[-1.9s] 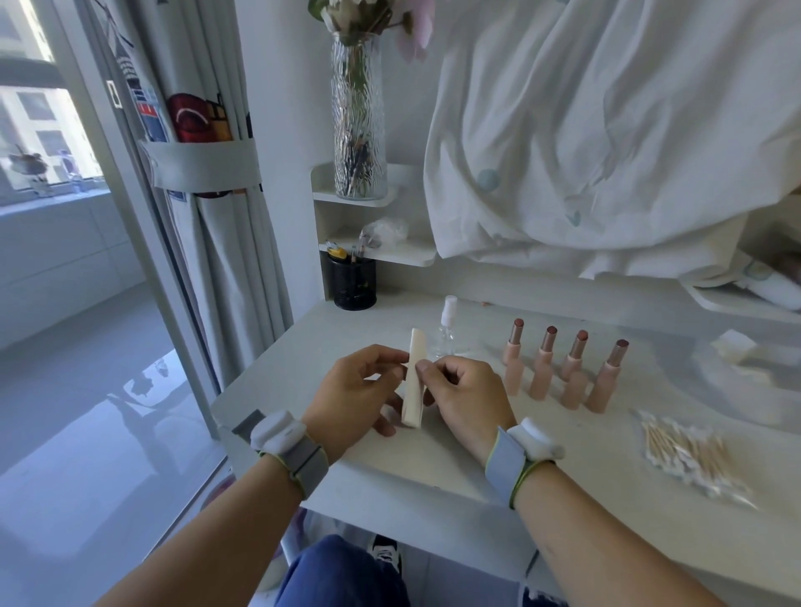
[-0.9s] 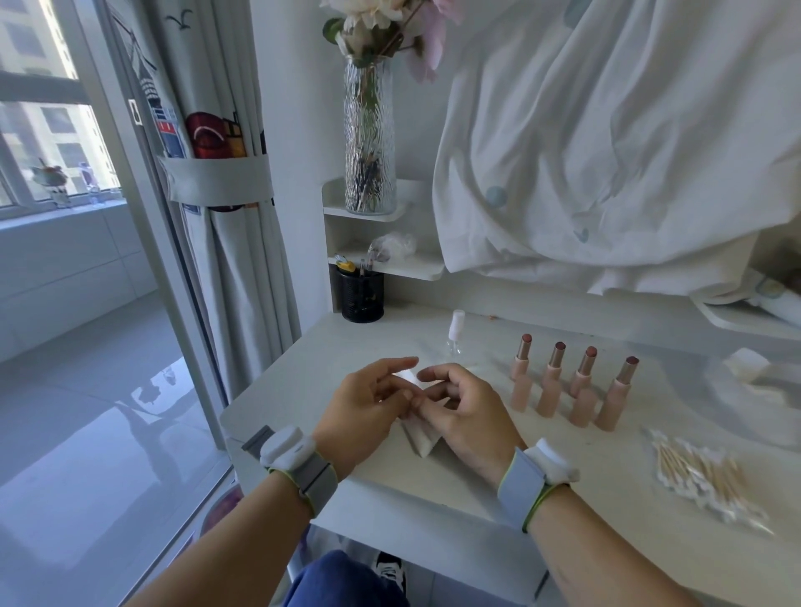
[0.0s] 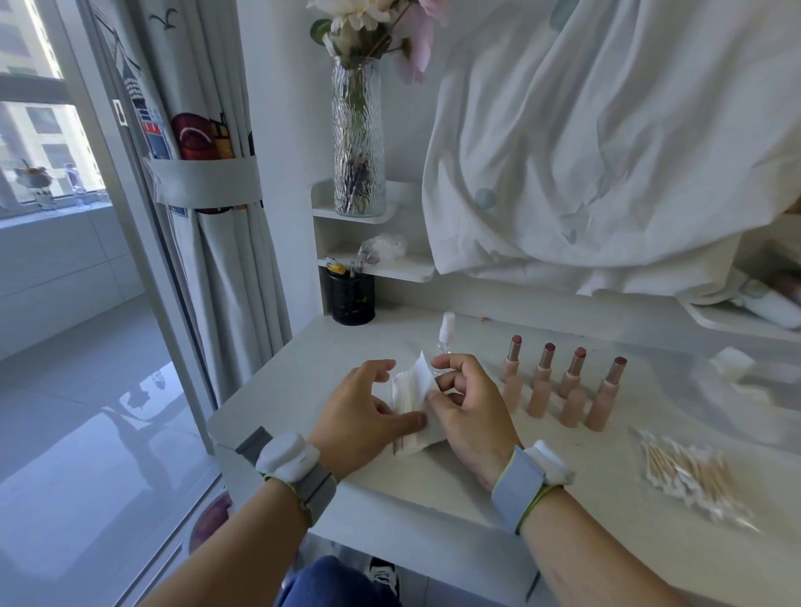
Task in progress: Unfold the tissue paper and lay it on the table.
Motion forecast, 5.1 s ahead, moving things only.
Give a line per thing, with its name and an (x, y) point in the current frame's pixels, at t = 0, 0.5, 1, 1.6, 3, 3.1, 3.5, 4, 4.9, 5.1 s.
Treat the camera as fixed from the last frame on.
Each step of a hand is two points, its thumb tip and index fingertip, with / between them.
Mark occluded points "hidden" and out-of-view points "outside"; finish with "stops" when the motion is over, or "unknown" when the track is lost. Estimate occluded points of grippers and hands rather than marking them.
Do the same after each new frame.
white tissue sheet: (418, 398) (419, 400) (411, 397) (402, 385) (398, 391) (396, 394) (417, 400) (440, 428) (562, 478) (565, 477)
folded white tissue strip: (399, 413) (398, 423) (369, 425) (344, 379) (335, 350) (333, 354) (302, 360) (362, 365) (366, 407) (366, 407)
left hand: (425, 412)/(394, 357) (378, 405)/(405, 400) (377, 406)/(371, 365) (371, 377)/(368, 370) (349, 350)/(358, 365) (345, 356)/(353, 375) (310, 354)/(314, 371) (352, 366)/(349, 380) (544, 461)/(542, 430) (550, 470)/(548, 434)
right hand: (434, 388)/(433, 363) (434, 388)/(433, 360) (433, 392)/(431, 364) (440, 395)/(428, 380) (445, 366)/(439, 386) (440, 367)/(437, 390) (450, 370)/(447, 393) (476, 389)/(474, 411) (570, 438)/(593, 425) (588, 433)/(590, 421)

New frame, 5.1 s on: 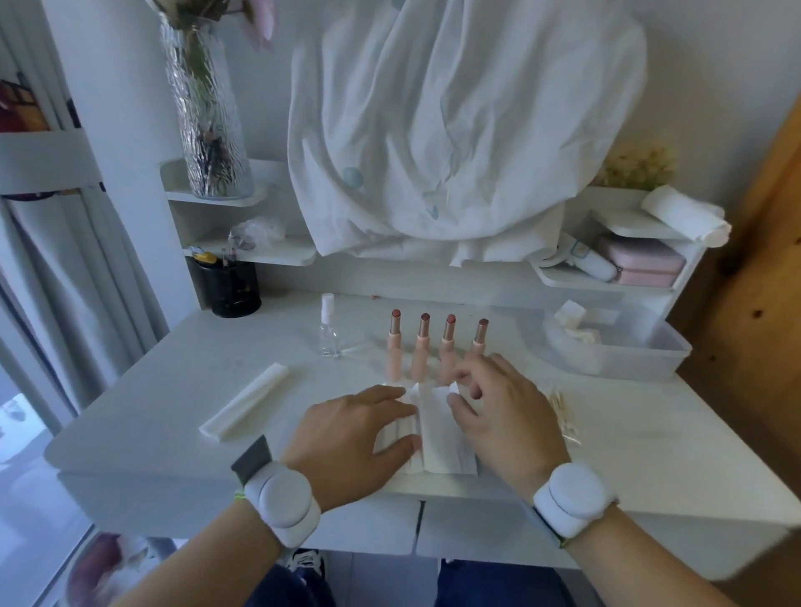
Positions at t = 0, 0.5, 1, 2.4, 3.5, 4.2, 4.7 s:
white tissue sheet: (433, 432) (414, 429) stops
cotton swab: hidden hidden hidden hidden (602, 440) (513, 400) (422, 417)
left hand: (420, 428)/(422, 396) (400, 431)/(400, 392) (383, 430)/(385, 392) (562, 398)/(564, 391) (565, 397)/(557, 388) (453, 359)/(438, 383) (400, 406)/(405, 402)
right hand: (453, 390)/(454, 379) (445, 424)/(439, 429) (451, 427)/(442, 431) (574, 433)/(574, 432) (616, 452)/(616, 462) (527, 419)/(524, 429) (445, 417)/(440, 425)

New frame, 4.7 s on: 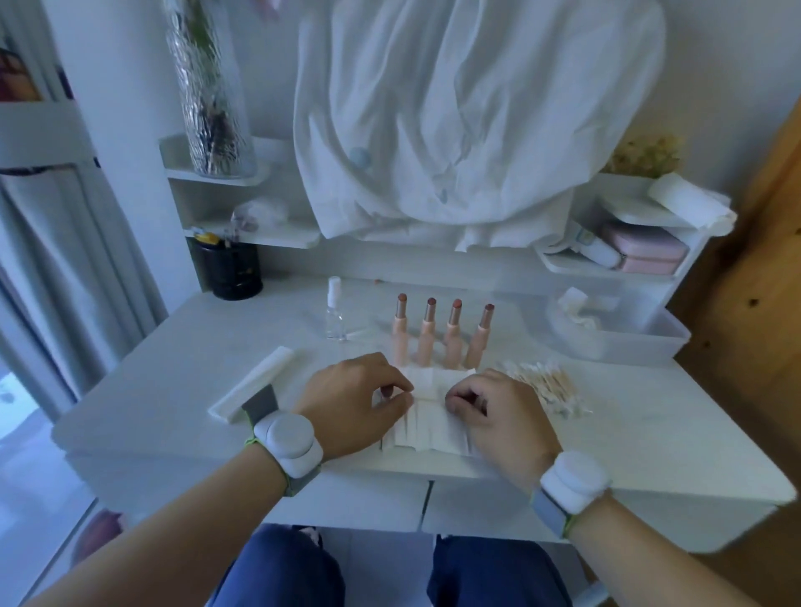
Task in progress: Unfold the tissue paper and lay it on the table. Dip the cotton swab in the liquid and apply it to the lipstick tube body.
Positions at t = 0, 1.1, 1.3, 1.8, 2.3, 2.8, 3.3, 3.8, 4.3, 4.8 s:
cotton swab: (429, 399) (423, 399) (423, 399) (423, 399) (423, 399) (423, 399) (423, 399) (423, 399) (423, 399) (426, 383)
small clear spray bottle: (334, 312) (334, 312) (334, 312) (333, 306) (350, 327) (348, 328) (347, 328) (339, 327) (335, 325) (368, 329)
clear bottle cap: (334, 287) (334, 287) (334, 287) (334, 286) (354, 307) (351, 304) (350, 245) hidden hidden hidden
left hand: (408, 389)/(412, 385) (382, 362)/(391, 363) (346, 332)/(336, 314) (347, 315)/(331, 310) (364, 334)/(354, 327) (359, 335)/(351, 327) (358, 335)/(351, 327) (348, 336)/(342, 339) (343, 332)/(336, 334) (383, 335)/(374, 332)
right hand: (452, 400)/(447, 407) (466, 394)/(459, 397) (465, 392)/(459, 396) (465, 394)/(459, 400) (377, 299)/(379, 290) (346, 310)/(349, 307) (338, 242)/(342, 239) (361, 323)/(354, 317) (373, 303)/(353, 297) (419, 404)/(424, 401)

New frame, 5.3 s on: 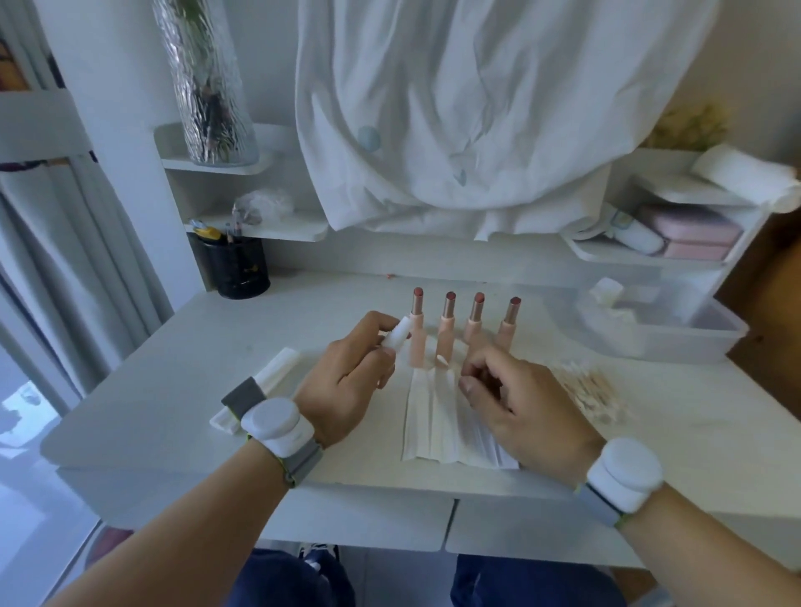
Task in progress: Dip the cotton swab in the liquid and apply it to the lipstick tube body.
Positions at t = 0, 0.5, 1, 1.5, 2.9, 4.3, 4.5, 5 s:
small clear spray bottle: (392, 340) (416, 359) (396, 348) (401, 353) (412, 374) stops
left hand: (385, 343)/(403, 345) (430, 363)/(429, 321) (425, 346)/(424, 329) (415, 352)/(422, 342) (418, 375)/(439, 366) stops

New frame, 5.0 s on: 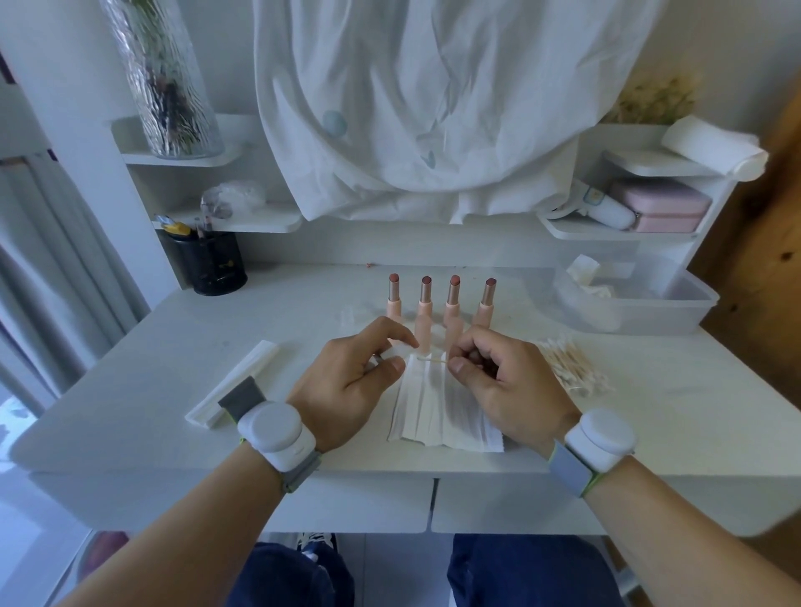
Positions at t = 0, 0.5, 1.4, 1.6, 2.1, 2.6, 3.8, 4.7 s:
cotton swab: (434, 359) (434, 360) (435, 360) (433, 361) (434, 362) (438, 361) (462, 353) (462, 360)
small clear spray bottle: (388, 357) (390, 356) (302, 296) (317, 299) (319, 302) hidden (318, 304) (318, 304)
pink lipstick tube cap: hidden hidden (394, 333) (394, 333) (394, 333) (394, 333) (409, 347) (432, 357)
left hand: (392, 355)/(411, 347) (394, 354)/(412, 347) (304, 273)/(303, 268) (318, 281)/(319, 268) (320, 291)/(322, 276) (355, 291)/(347, 268) (392, 351)/(397, 342) (404, 361)/(410, 353)
right hand: (452, 362)/(456, 372) (452, 363)/(457, 373) (452, 363)/(457, 373) (452, 364)/(457, 375) (451, 364)/(456, 375) (452, 364)/(457, 376) (479, 362)/(482, 374) (471, 370)/(473, 375)

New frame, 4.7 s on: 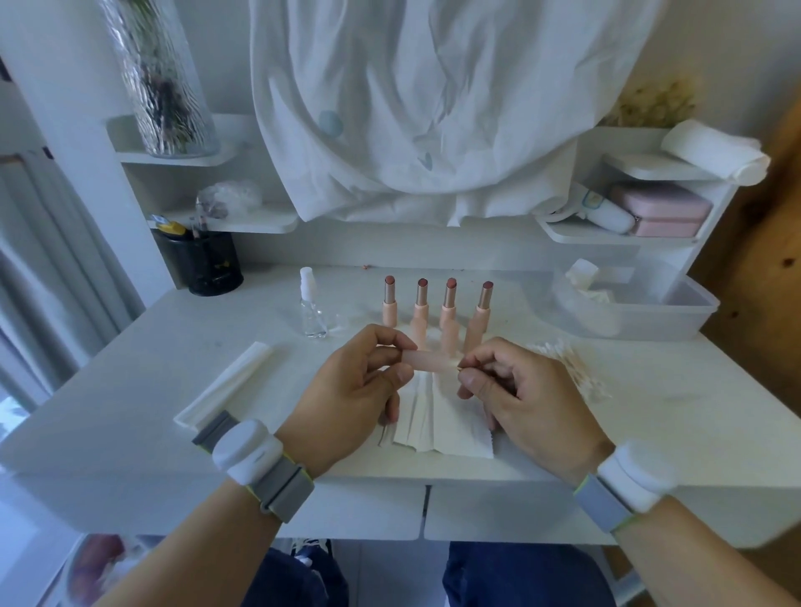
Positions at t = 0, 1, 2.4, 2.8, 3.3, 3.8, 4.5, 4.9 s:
pink lipstick tube cap: (427, 360) (430, 360) (430, 361) (429, 361) (424, 356) (419, 352) (420, 351) (415, 347)
left hand: (398, 365)/(404, 357) (404, 361)/(408, 354) (399, 361)/(407, 357) (397, 361)/(406, 356) (394, 357)/(402, 353) (390, 352)/(399, 351) stops
right hand: (466, 375)/(467, 380) (469, 373)/(463, 377) (476, 363)/(472, 380) (478, 360)/(474, 378) (481, 361)/(475, 377) (484, 360)/(479, 377) (491, 353)/(483, 370) (484, 358)/(479, 375)

